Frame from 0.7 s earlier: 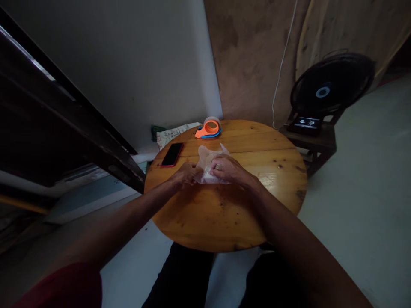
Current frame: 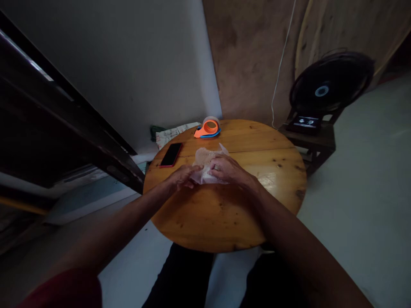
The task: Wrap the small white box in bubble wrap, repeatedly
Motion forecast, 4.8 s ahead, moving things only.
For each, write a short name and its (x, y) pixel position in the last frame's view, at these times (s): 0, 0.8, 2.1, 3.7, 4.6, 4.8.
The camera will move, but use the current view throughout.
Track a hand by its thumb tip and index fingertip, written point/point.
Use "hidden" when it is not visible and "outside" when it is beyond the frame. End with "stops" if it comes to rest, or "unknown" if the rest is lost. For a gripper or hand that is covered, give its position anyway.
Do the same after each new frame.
left hand: (204, 168)/(200, 174) (204, 172)/(203, 172) (208, 176)/(213, 174) (208, 178)/(215, 175) (203, 173)/(205, 165) (206, 169)/(203, 172)
right hand: (210, 172)/(211, 171) (210, 172)/(210, 171) (222, 161)/(218, 162) (217, 167)/(216, 160) (213, 175)/(209, 163) (214, 175)/(211, 161)

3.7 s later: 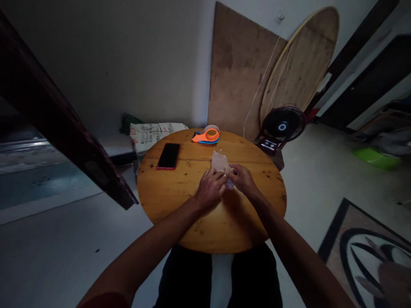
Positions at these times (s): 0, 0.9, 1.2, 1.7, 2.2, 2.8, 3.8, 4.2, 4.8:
left hand: (223, 183)/(228, 181) (217, 179)/(220, 171) (220, 175)/(217, 177) (220, 179)/(218, 178) (219, 180)/(218, 179) (219, 179)/(218, 178) (221, 179)/(224, 171) (222, 179)/(226, 175) (221, 181)/(226, 176)
right hand: (228, 174)/(225, 167) (227, 181)/(222, 169) (227, 181)/(223, 168) (233, 170)/(222, 165) (226, 148)/(219, 142) (212, 157)/(214, 160) (218, 159)/(221, 158) (220, 161)/(222, 162) (222, 156)/(224, 156)

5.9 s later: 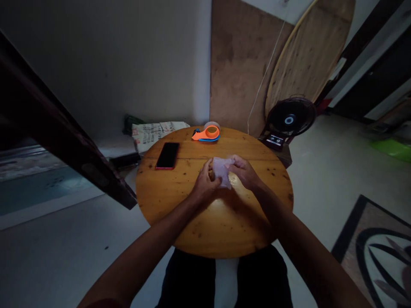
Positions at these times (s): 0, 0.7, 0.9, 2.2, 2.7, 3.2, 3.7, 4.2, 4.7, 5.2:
sheet of bubble wrap: (222, 171) (219, 181) (220, 183) (220, 178) (218, 176) (219, 179) (218, 179) (216, 179) (213, 176) (213, 175)
small white box: (222, 175) (219, 182) (220, 183) (220, 183) (218, 181) (219, 181) (218, 181) (216, 180) (213, 178) (213, 176)
left hand: (222, 179)/(216, 161) (222, 182)/(221, 176) (220, 182)/(221, 177) (221, 182)/(222, 174) (220, 176)/(221, 173) (220, 175)/(220, 173) (219, 174)/(216, 176) (218, 173)/(217, 175) (217, 168)/(217, 172) (215, 166)/(213, 171)
right hand: (227, 166)/(230, 166) (228, 186)/(224, 185) (228, 188)/(224, 187) (222, 172)/(223, 173) (219, 180)/(218, 171) (219, 179)/(217, 172) (219, 178)/(216, 174) (219, 176)/(214, 173) (217, 179)/(214, 167) (216, 178)/(212, 172)

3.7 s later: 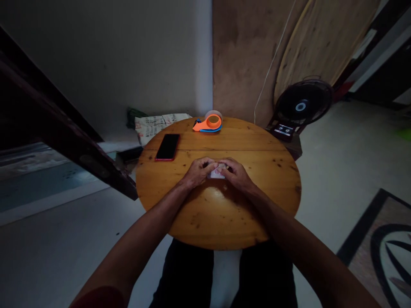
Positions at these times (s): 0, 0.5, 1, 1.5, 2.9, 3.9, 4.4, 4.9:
left hand: (218, 165)/(216, 167) (218, 164)/(217, 166) (216, 158)/(216, 163) (214, 156)/(212, 162) (214, 163)/(213, 159) (222, 168)/(219, 166) (218, 165)/(218, 164) (217, 164)/(218, 163)
right hand: (219, 169)/(215, 165) (218, 167)/(214, 164) (216, 170)/(214, 158) (215, 169)/(212, 163) (219, 168)/(221, 152) (222, 164)/(219, 165) (220, 166)/(215, 165) (218, 172)/(215, 170)

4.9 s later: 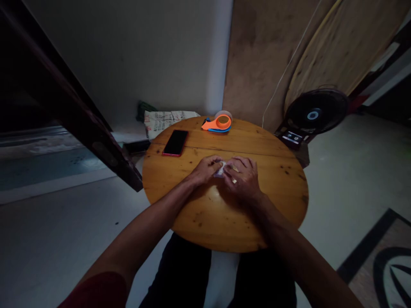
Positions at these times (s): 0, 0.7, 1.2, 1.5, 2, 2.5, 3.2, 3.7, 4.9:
left hand: (224, 164)/(225, 164) (224, 167)/(224, 162) (223, 167)/(224, 160) (222, 166)/(223, 160) (222, 164)/(222, 160) (221, 165)/(222, 159) (221, 167)/(221, 156) stops
right hand: (225, 172)/(222, 170) (230, 167)/(230, 161) (222, 178)/(222, 160) (224, 175)/(222, 164) (224, 172)/(224, 165) (223, 172)/(222, 167) (232, 168)/(230, 164) (238, 162)/(231, 162) (237, 162)/(231, 163)

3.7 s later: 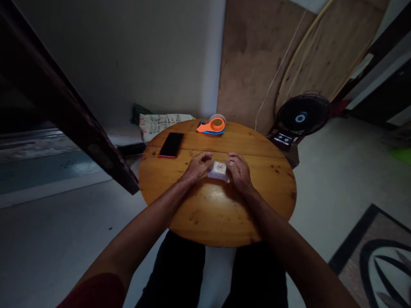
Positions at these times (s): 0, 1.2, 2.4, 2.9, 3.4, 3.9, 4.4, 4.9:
left hand: (214, 162)/(214, 156) (215, 163)/(215, 156) (204, 158)/(207, 154) (203, 159)/(207, 155) (200, 155)/(203, 154) (202, 158)/(205, 157) (206, 160)/(208, 160) (208, 157)/(207, 155)
right hand: (232, 162)/(226, 162) (231, 162)/(225, 163) (244, 154)/(238, 157) (243, 155)/(239, 158) (242, 154)/(237, 159) (244, 155)/(237, 158) (235, 159)/(235, 159) (224, 159)/(222, 153)

